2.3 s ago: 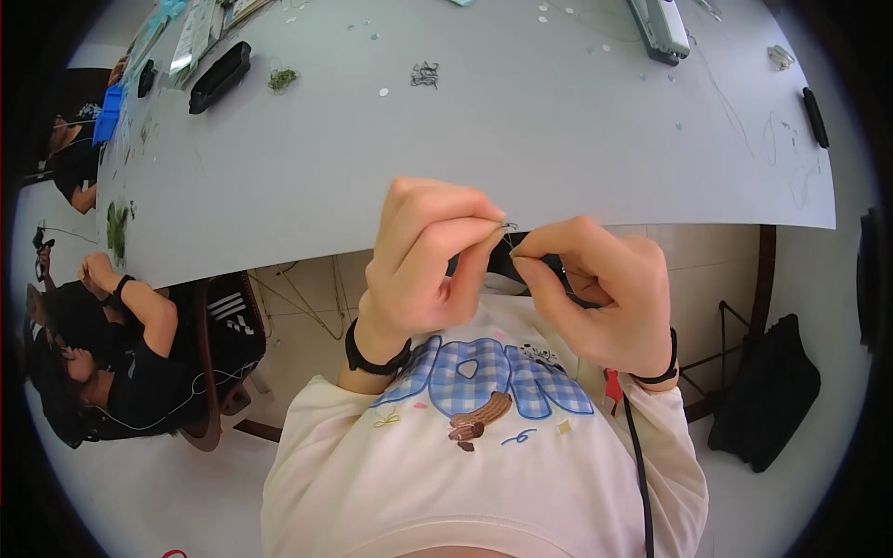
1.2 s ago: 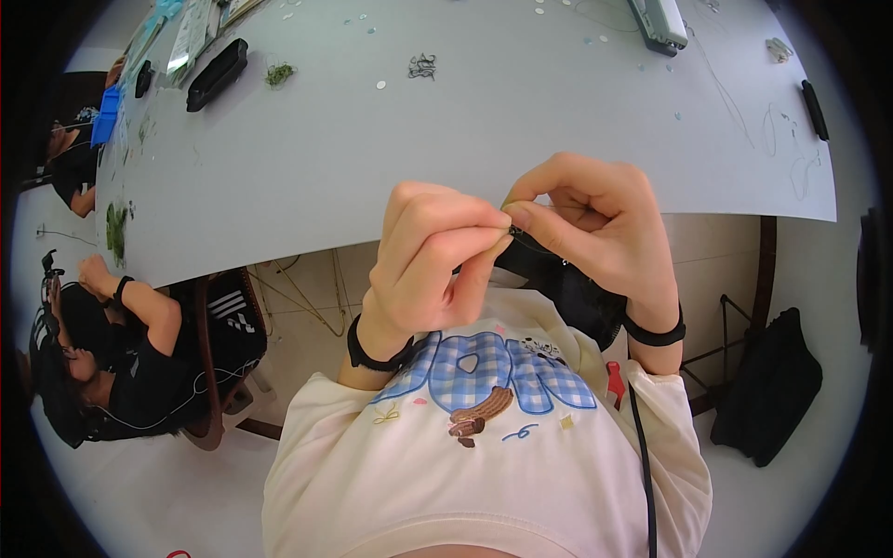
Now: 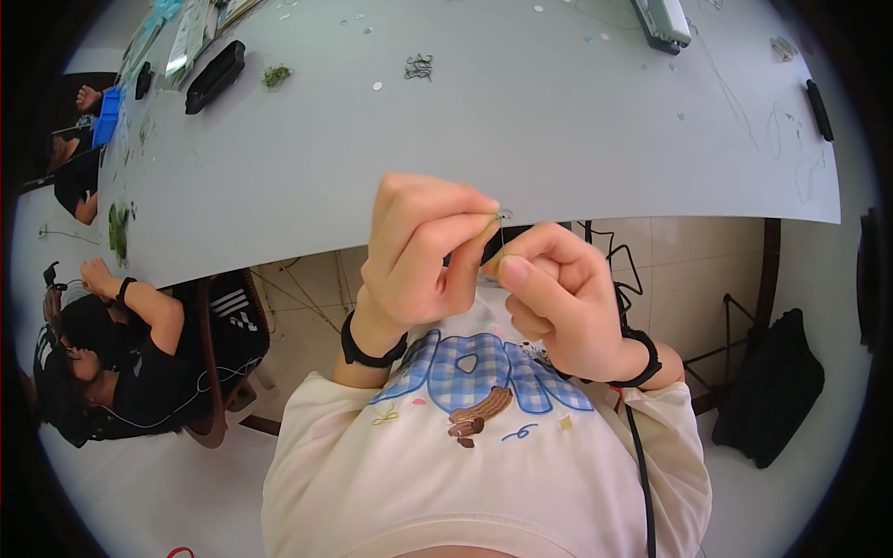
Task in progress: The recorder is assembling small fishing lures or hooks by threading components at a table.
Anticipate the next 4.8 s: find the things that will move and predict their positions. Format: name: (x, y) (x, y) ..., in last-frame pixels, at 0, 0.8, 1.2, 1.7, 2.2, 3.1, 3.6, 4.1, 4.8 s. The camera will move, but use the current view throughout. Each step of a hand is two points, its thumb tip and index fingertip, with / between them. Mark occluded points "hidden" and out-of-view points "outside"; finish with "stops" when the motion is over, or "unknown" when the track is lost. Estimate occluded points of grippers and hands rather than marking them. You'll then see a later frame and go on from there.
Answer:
small fishing hook with thin green line: (502, 223) (506, 243) (494, 243) (487, 225) (499, 248) (490, 246) (486, 240) (486, 244) (497, 252)
left hand: (481, 214)/(482, 219) (490, 247)/(493, 253) (480, 237)/(480, 248) (467, 223)/(465, 230) (479, 237)/(486, 243) (478, 240)/(478, 250) (467, 233)/(465, 241) (470, 236)/(471, 240) (482, 251)/(484, 257)
right hand: (511, 268)/(502, 277) (519, 224)/(523, 219) (499, 229)/(502, 227) (489, 263)/(481, 269) (527, 265)/(519, 267) (497, 237)/(500, 234) (482, 288)/(485, 290) (495, 298)/(499, 292) (513, 227)/(514, 228)

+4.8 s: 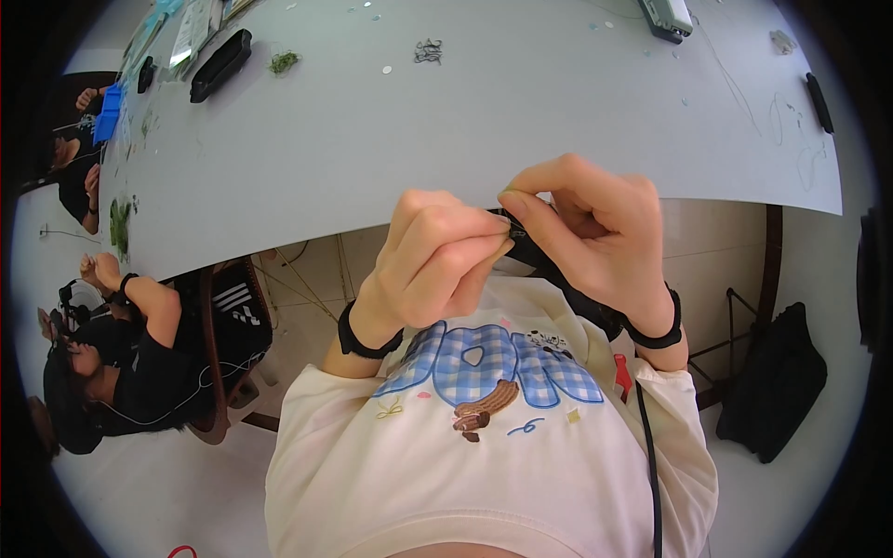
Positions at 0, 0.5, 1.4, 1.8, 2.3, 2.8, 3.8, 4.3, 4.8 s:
small fishing hook with thin green line: (511, 229) (496, 228) (478, 195) (489, 147) (453, 124) (441, 123) (439, 158) (466, 190) (471, 219)
left hand: (494, 231)/(498, 233) (487, 225)/(488, 233) (453, 196)/(458, 198) (467, 153)/(464, 149) (432, 126)/(433, 136) (419, 136)/(419, 137) (423, 161)/(414, 163) (445, 188)/(433, 188) (451, 214)/(443, 216)
right hand: (527, 203)/(528, 204) (506, 219)/(509, 217) (476, 252)/(478, 253) (492, 200)/(496, 201) (467, 180)/(464, 173) (484, 201)/(484, 202) (486, 196)/(486, 170) (488, 232)/(476, 221) (511, 265)/(488, 252)

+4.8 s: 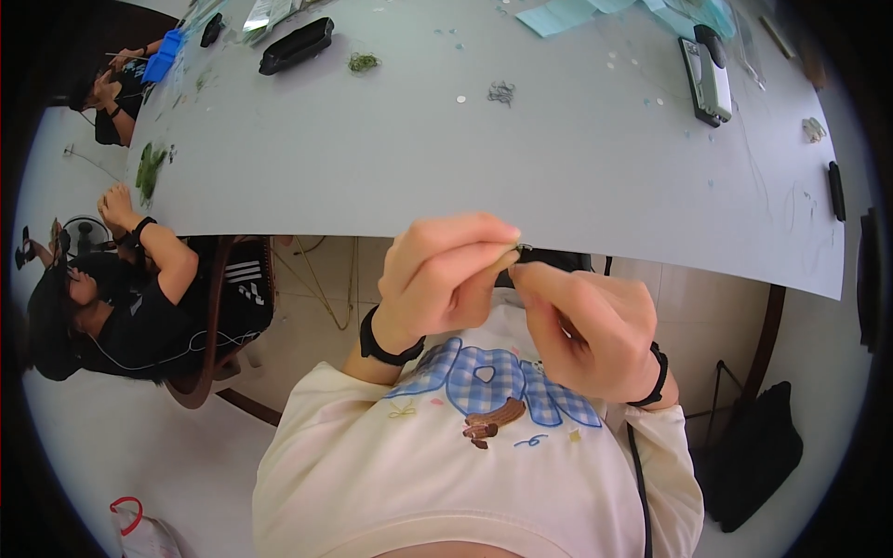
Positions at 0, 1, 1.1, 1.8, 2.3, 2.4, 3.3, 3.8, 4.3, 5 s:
small fishing hook with thin green line: (520, 248) (532, 266) (533, 266) (540, 276) (521, 277) (516, 278) (512, 259) (520, 277) (516, 282) (501, 255)
left hand: (503, 240)/(503, 240) (517, 259)/(517, 254) (517, 259)/(517, 254) (521, 274)/(522, 276) (507, 277)/(505, 276) (504, 275)/(502, 277) (499, 252)/(497, 250) (499, 269)/(501, 268) (498, 275)/(497, 282) (485, 250)/(483, 251)
right hand: (542, 296)/(529, 279) (560, 319)/(548, 301) (559, 318)/(548, 301) (559, 261)/(558, 259) (536, 261)/(539, 255) (530, 264)/(534, 262) (509, 312)/(512, 312) (551, 288)/(550, 284) (529, 260)/(530, 256) (498, 303)/(495, 301)

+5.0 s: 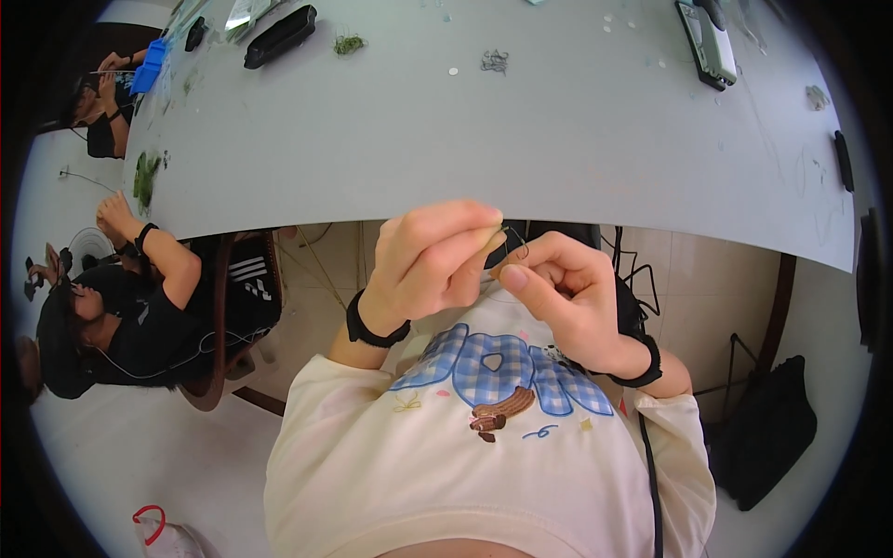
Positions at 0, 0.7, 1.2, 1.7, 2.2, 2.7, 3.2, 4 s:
small fishing hook with thin green line: (508, 230) (513, 229) (521, 251) (524, 253) (525, 255) (516, 261) (502, 234) (534, 197)
left hand: (491, 225)/(489, 226) (498, 226)/(495, 224) (496, 241)/(500, 242) (505, 251)/(505, 253) (502, 246)/(504, 247) (496, 253)/(496, 259) (489, 233)/(483, 237) (508, 191)/(505, 194)
right hand: (507, 280)/(504, 279) (531, 283)/(536, 274) (547, 259)/(549, 254) (533, 225)/(533, 225) (545, 247)/(549, 258) (515, 225)/(521, 230) (510, 247)/(507, 254) (533, 238)/(519, 239)

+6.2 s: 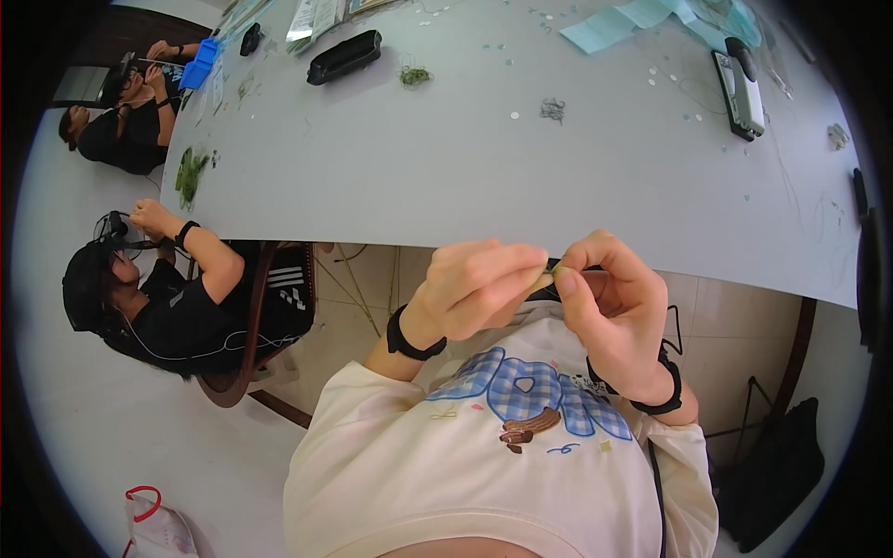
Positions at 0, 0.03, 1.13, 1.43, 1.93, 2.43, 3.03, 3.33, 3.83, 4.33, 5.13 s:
small fishing hook with thin green line: (551, 271) (551, 271) (563, 262) (556, 261) (562, 255) (562, 242) (540, 193) (527, 170) (586, 188) (600, 188) (690, 177)
left hand: (535, 260)/(532, 260) (538, 261)/(533, 259) (536, 253)/(552, 244) (530, 257)/(532, 256) (536, 260)/(553, 240) (534, 242)/(547, 237) (523, 187)/(523, 186) (509, 166)/(512, 164) (566, 183)/(570, 176) (575, 193)/(577, 189) (577, 194)/(574, 194)
right hand: (561, 280)/(567, 275) (561, 280)/(567, 275) (576, 271)/(575, 268) (572, 269)/(567, 265) (574, 262)/(568, 259) (568, 254)/(563, 255) (542, 303)/(551, 297) (543, 304)/(544, 266) (601, 195)/(569, 218) (620, 189)/(620, 194) (800, 181)/(792, 187)

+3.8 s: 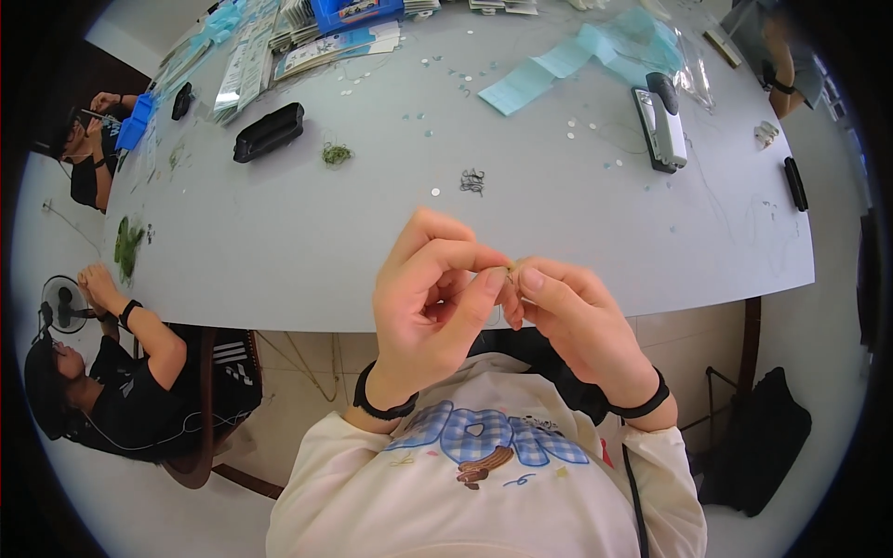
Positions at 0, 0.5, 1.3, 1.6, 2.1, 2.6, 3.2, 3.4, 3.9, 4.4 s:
small fishing hook with thin green line: (511, 273) (524, 267) (612, 236) (621, 237) (617, 235) (611, 231) (612, 231) (614, 227) (618, 232) (609, 232)
left hand: (492, 272)/(494, 267) (501, 275)/(503, 270) (503, 269)/(501, 270) (501, 265)/(502, 265) (493, 255)/(500, 251) (488, 251)/(495, 246) (491, 251)/(496, 244) (491, 252)/(496, 246) (487, 241)/(493, 236) (486, 243)/(490, 237)
right hand: (526, 278)/(498, 300) (544, 265)/(544, 269) (725, 212)/(716, 218) (747, 218)/(735, 224) (745, 229)/(735, 237) (734, 228)/(724, 233) (734, 224)/(726, 231) (736, 216)/(728, 224) (746, 233)/(733, 243) (733, 230)/(722, 240)

